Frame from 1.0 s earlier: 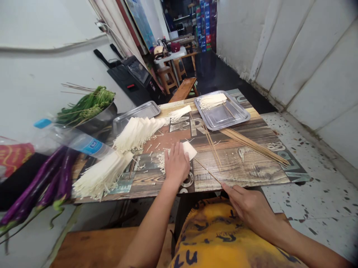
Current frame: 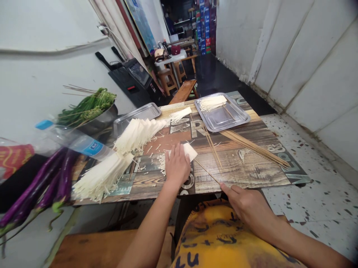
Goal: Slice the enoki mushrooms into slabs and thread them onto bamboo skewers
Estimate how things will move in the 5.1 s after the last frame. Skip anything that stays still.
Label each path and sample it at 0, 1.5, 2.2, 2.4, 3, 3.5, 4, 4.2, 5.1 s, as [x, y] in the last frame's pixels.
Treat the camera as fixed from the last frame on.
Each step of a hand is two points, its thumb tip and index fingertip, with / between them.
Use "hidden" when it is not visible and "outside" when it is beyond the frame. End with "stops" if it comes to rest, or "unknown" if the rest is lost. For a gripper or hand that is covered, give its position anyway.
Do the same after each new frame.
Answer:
bamboo skewer: [209, 174] [207, 175] [209, 177] [209, 177] [207, 176] [205, 175] [203, 173] [202, 172] [199, 168]
left hand: [187, 155]/[182, 145] [187, 155]/[183, 145] [192, 159]/[187, 147] [197, 162]/[187, 148] [200, 164]/[188, 148] [200, 164]/[188, 148] [199, 163]/[187, 148] [196, 160]/[183, 145] [195, 161]/[186, 147]
right hand: [234, 196]/[221, 184] [229, 200]/[214, 183] [231, 201]/[217, 185] [233, 203]/[218, 186] [230, 204]/[214, 184] [224, 198]/[210, 182] [218, 193]/[206, 179] [217, 193]/[206, 179] [212, 189]/[202, 177]

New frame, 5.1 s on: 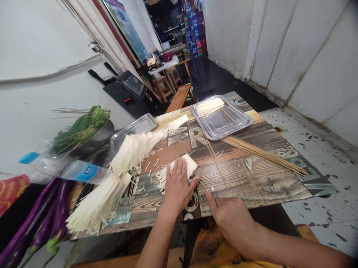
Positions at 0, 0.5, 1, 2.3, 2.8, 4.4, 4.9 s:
white enoki mushroom slab: [180, 170] [179, 169] [179, 169] [203, 100] [210, 106] stops
bamboo skewer: [202, 184] [200, 182] [195, 174] hidden [227, 115] stops
left hand: [197, 176]/[186, 160] [196, 176]/[186, 160] [196, 175]/[185, 160] [174, 180]/[170, 170] [175, 180]/[172, 171] [157, 185]/[160, 175] [111, 188]/[111, 185]
right hand: [220, 208]/[207, 194] [215, 204]/[203, 190] [207, 194]/[199, 182] [216, 106]/[218, 103] [236, 126]/[240, 129] unknown

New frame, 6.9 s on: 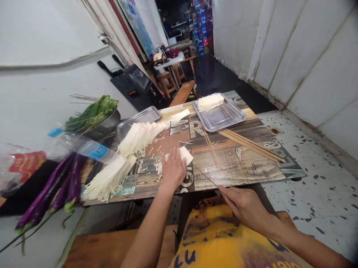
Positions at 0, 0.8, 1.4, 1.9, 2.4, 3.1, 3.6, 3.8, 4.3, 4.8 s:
bamboo skewer: [208, 178] [207, 178] [207, 178] [206, 179] [204, 178] [202, 178] [201, 176] [200, 176] [199, 175] [196, 174]
right hand: [226, 194]/[217, 186] [224, 195]/[216, 187] [225, 195]/[215, 187] [221, 194]/[213, 186] [217, 194]/[209, 185] [217, 195]/[209, 186] [213, 190]/[206, 184] [211, 190]/[205, 184] [209, 190]/[203, 182] [208, 189]/[200, 179]

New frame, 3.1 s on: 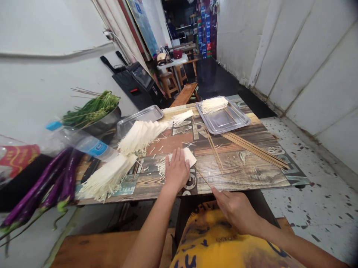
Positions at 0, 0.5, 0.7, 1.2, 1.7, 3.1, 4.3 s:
bamboo skewer: [206, 181] [204, 179] [204, 179] [201, 178] [199, 176] [193, 167] [192, 166]
right hand: [221, 200]/[212, 190] [217, 194]/[210, 188] [215, 194]/[208, 188] [212, 194]/[206, 185] [211, 193]/[203, 182] [201, 179]/[195, 173] [199, 176]/[197, 174]

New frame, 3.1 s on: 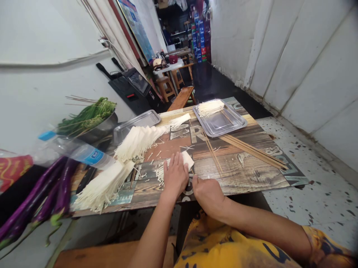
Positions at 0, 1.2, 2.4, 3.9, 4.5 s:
white enoki mushroom slab: [178, 165] [179, 165] [209, 104] stops
bamboo skewer: [192, 171] [190, 170] hidden [226, 116] [226, 116]
white enoki mushroom slab: hidden hidden hidden [120, 174] [73, 168]
left hand: [185, 164]/[182, 154] [185, 165]/[183, 155] [178, 168]/[172, 157] [118, 170]/[118, 171] [63, 158]/[72, 161]
right hand: [200, 184]/[194, 178] [198, 180]/[196, 179] [218, 111]/[222, 109] unknown

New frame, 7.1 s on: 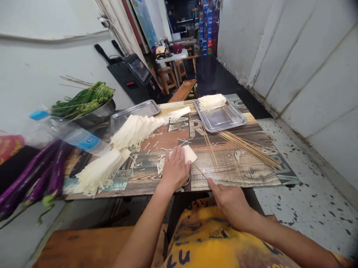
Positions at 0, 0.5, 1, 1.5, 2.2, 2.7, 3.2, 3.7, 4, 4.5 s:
left hand: [189, 161]/[183, 148] [187, 156]/[182, 146] [187, 156]/[183, 147] [188, 157]/[183, 147] [188, 157]/[183, 146] [196, 165]/[188, 152] [197, 167]/[188, 153] [196, 167]/[188, 153] [196, 166]/[189, 153] [192, 159]/[184, 148]
right hand: [217, 191]/[209, 179] [222, 197]/[213, 184] [227, 204]/[215, 190] [224, 205]/[212, 190] [217, 203]/[207, 186] [217, 203]/[206, 185] [217, 203]/[205, 184] [212, 193]/[201, 180] [208, 188]/[200, 178] [220, 199]/[207, 183]

